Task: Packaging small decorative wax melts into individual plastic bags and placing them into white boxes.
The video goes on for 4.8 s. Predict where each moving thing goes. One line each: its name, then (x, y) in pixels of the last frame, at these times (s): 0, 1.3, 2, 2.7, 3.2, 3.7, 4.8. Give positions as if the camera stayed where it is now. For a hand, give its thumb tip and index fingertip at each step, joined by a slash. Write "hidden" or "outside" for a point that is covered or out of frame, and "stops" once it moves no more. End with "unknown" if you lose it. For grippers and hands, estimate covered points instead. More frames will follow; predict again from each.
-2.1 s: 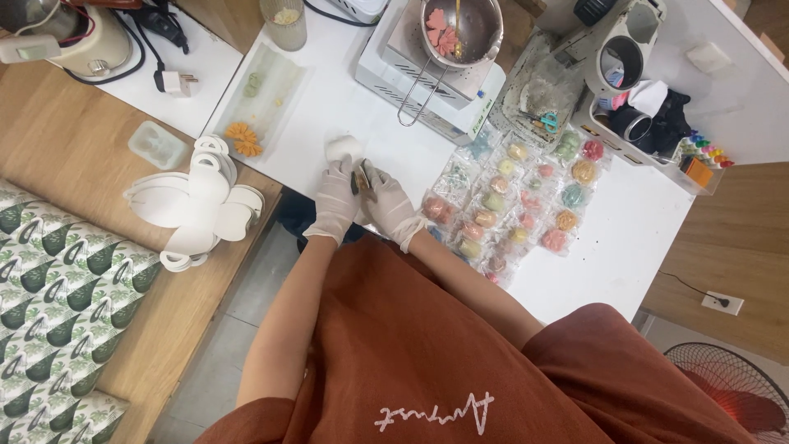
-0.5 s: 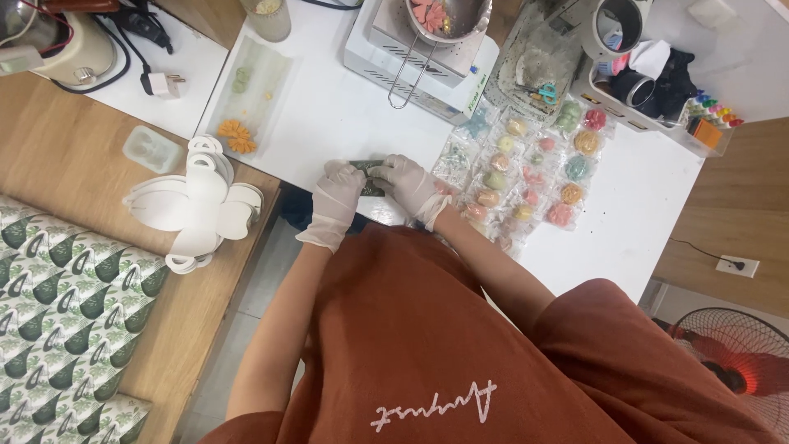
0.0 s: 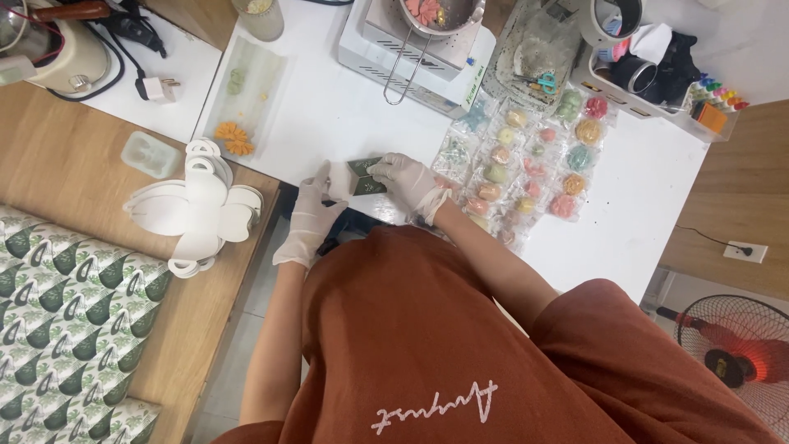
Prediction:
green leaf-patterned folding box: (359, 178) (367, 179) (372, 179) (379, 178) (383, 180) (317, 245) (135, 389)
left hand: (345, 201)/(319, 159) (360, 205)/(342, 181) (360, 192)/(356, 178) (372, 187)/(376, 176) (376, 184)/(375, 179) (317, 251)/(314, 248) (179, 374)/(183, 355)
right hand: (377, 182)/(370, 176) (367, 188)/(360, 165) (384, 183)/(380, 174) (390, 176)/(389, 168) (393, 183)/(389, 171) (328, 245)/(322, 239) (148, 373)/(136, 371)

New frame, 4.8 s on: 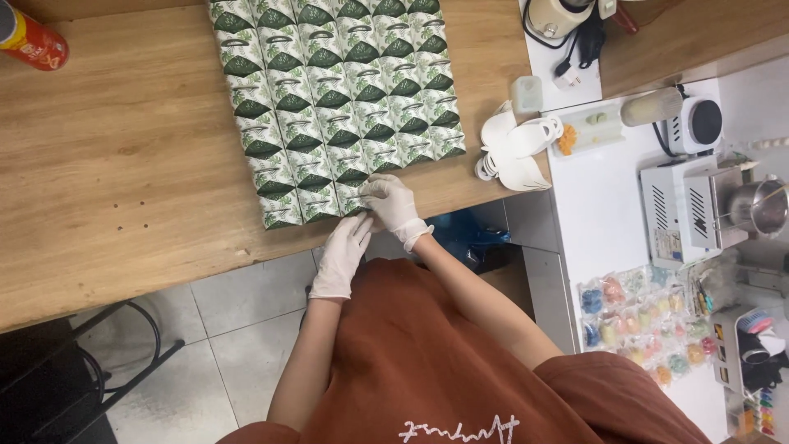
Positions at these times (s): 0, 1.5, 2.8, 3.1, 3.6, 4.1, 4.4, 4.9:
green leaf-patterned folding box: (354, 197) (350, 219) stops
green leaf-patterned folding box: (514, 147) (512, 161) (589, 176) (568, 242) (569, 267) (561, 264) stops
bagged pink flower wax melt: (662, 374) (662, 374) (662, 374) (662, 374) (662, 374) (662, 374) outside outside
left hand: (353, 221)/(359, 213) (401, 218)/(406, 219) (518, 273)/(517, 269) (565, 274)/(556, 274) (583, 271)/(589, 264) (624, 296)/(625, 292) (610, 292)/(611, 283) (601, 305)/(601, 290)
right hand: (366, 199)/(364, 189) (541, 193)/(537, 214) (641, 244)/(626, 247) (608, 297)/(596, 296) (618, 327)/(606, 330) outside outside outside

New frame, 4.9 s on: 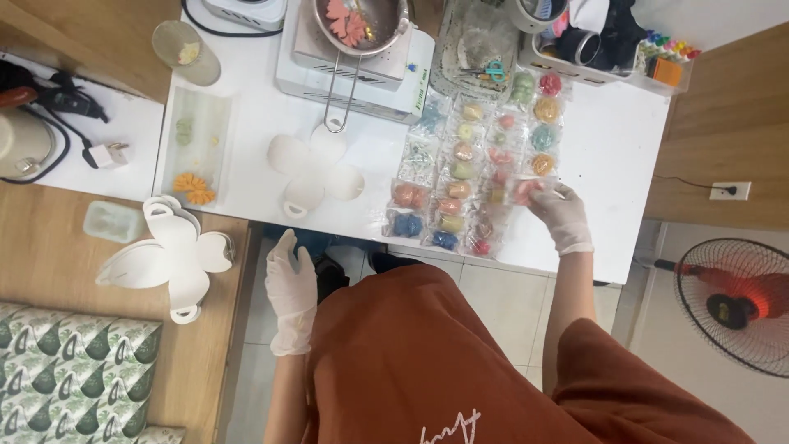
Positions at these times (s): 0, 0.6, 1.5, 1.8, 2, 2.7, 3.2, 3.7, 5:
bagged pink flower wax melt: (526, 192) (303, 174) (300, 177) (303, 174) (301, 172) hidden hidden hidden hidden
left hand: (299, 250)/(287, 234) (282, 255)/(265, 242) (297, 205)/(278, 198) (295, 180)/(278, 175) (302, 177)/(268, 176) (313, 177)/(296, 149) (310, 184)/(289, 148) (301, 184)/(293, 155) (306, 194)/(291, 170)
right hand: (531, 192)/(536, 187) (311, 171)/(314, 150) (314, 161)/(325, 142) (319, 169)/(332, 148) (320, 169)/(330, 150) (319, 182)/(309, 166) (309, 181)/(297, 165) (299, 183)/(297, 178) (316, 187)/(308, 179)

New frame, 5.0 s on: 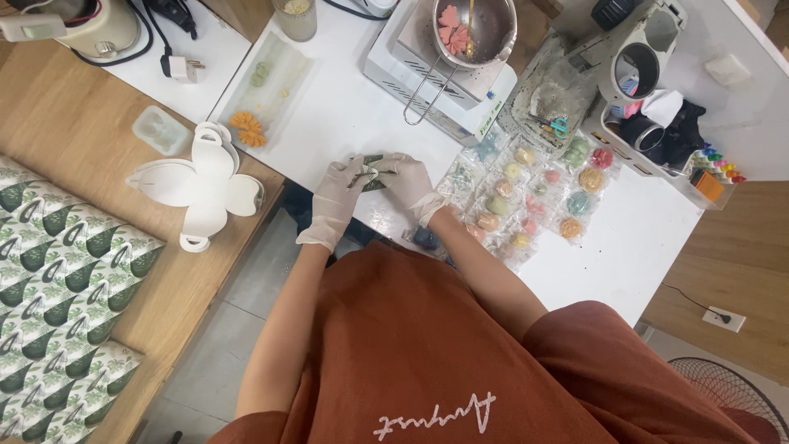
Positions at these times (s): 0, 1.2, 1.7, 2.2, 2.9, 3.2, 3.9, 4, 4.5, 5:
green leaf-patterned folding box: (372, 173) (367, 174) (372, 180) (374, 178) (377, 180) (378, 180) (329, 240) (309, 253) (164, 325) (133, 340)
left hand: (367, 179)/(361, 153) (350, 201)/(337, 193) (357, 204)/(359, 201) (368, 187)/(360, 174) (370, 184)/(369, 174) (371, 186)/(369, 174) (333, 250)/(325, 244) (317, 261)/(308, 259) (184, 337)/(161, 337) (173, 353)/(186, 330)
right hand: (378, 175)/(372, 166) (374, 164)/(369, 149) (382, 180)/(379, 171) (387, 183)/(388, 175) (388, 179)/(387, 173) (387, 179)/(387, 170) (339, 253)/(328, 243) (320, 264)/(309, 256) (187, 315)/(174, 309) (147, 331)/(140, 326)

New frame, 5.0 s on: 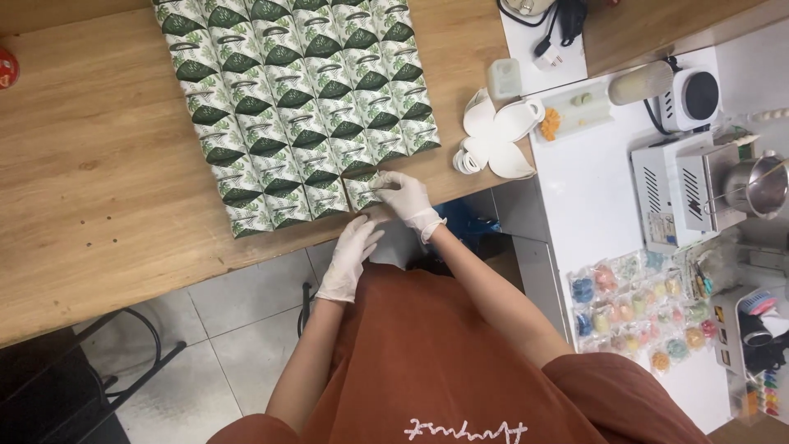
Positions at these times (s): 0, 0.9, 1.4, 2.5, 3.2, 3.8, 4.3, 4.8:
green leaf-patterned folding box: (496, 136) (496, 136) (509, 132) (520, 134) (612, 215) (584, 241) (579, 236) (579, 236)
bagged orange flower wax melt: (661, 360) (661, 360) (661, 360) (661, 360) (661, 360) (661, 360) (661, 360) (627, 394)
left hand: (370, 224)/(367, 216) (405, 224)/(410, 221) (424, 221)/(428, 221) (427, 226)/(428, 225) (440, 233)/(439, 232) (550, 291)/(543, 290) (572, 314)/(564, 312) (570, 312)/(562, 309)
right hand: (378, 193)/(376, 186) (476, 160)/(507, 138) (468, 169)/(487, 144) (520, 149)/(520, 145) (616, 255)/(637, 246) (584, 274)/(594, 275) (643, 406)/(641, 418) (603, 385)/(596, 391)

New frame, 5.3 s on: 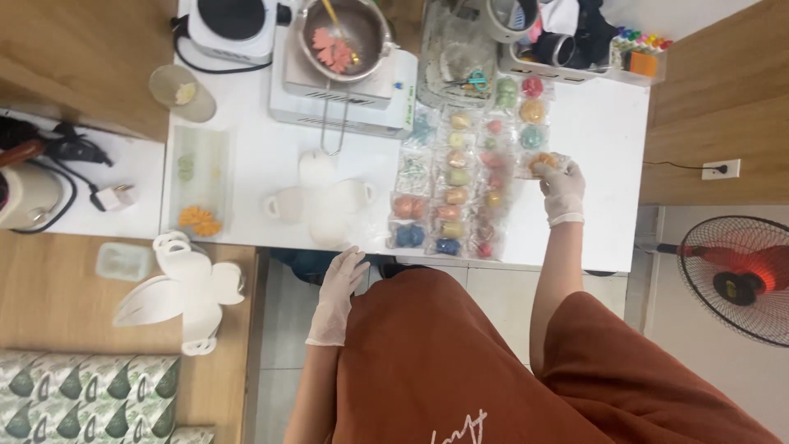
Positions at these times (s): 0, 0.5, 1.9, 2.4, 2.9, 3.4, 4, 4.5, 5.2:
green leaf-patterned folding box: (320, 200) (320, 200) (315, 213) (308, 208) (307, 208) (304, 208) (301, 207) (314, 215) (316, 212)
bagged orange flower wax melt: (542, 164) (328, 201) (319, 210) (312, 210) hidden hidden hidden hidden hidden
left hand: (350, 256)/(355, 250) (321, 270)/(328, 263) (299, 233)/(283, 226) (314, 212)/(277, 224) (315, 217)/(294, 194) (327, 220)/(304, 187) (318, 222)/(303, 189) (313, 219)/(307, 219) (318, 218)/(314, 214)
right hand: (532, 167)/(544, 157) (332, 209)/(334, 184) (342, 209)/(371, 193) (322, 211)/(341, 190) (324, 216)/(324, 189) (332, 225)/(316, 198) (314, 213)/(314, 208) (320, 217)/(320, 213) (323, 215)/(322, 202)

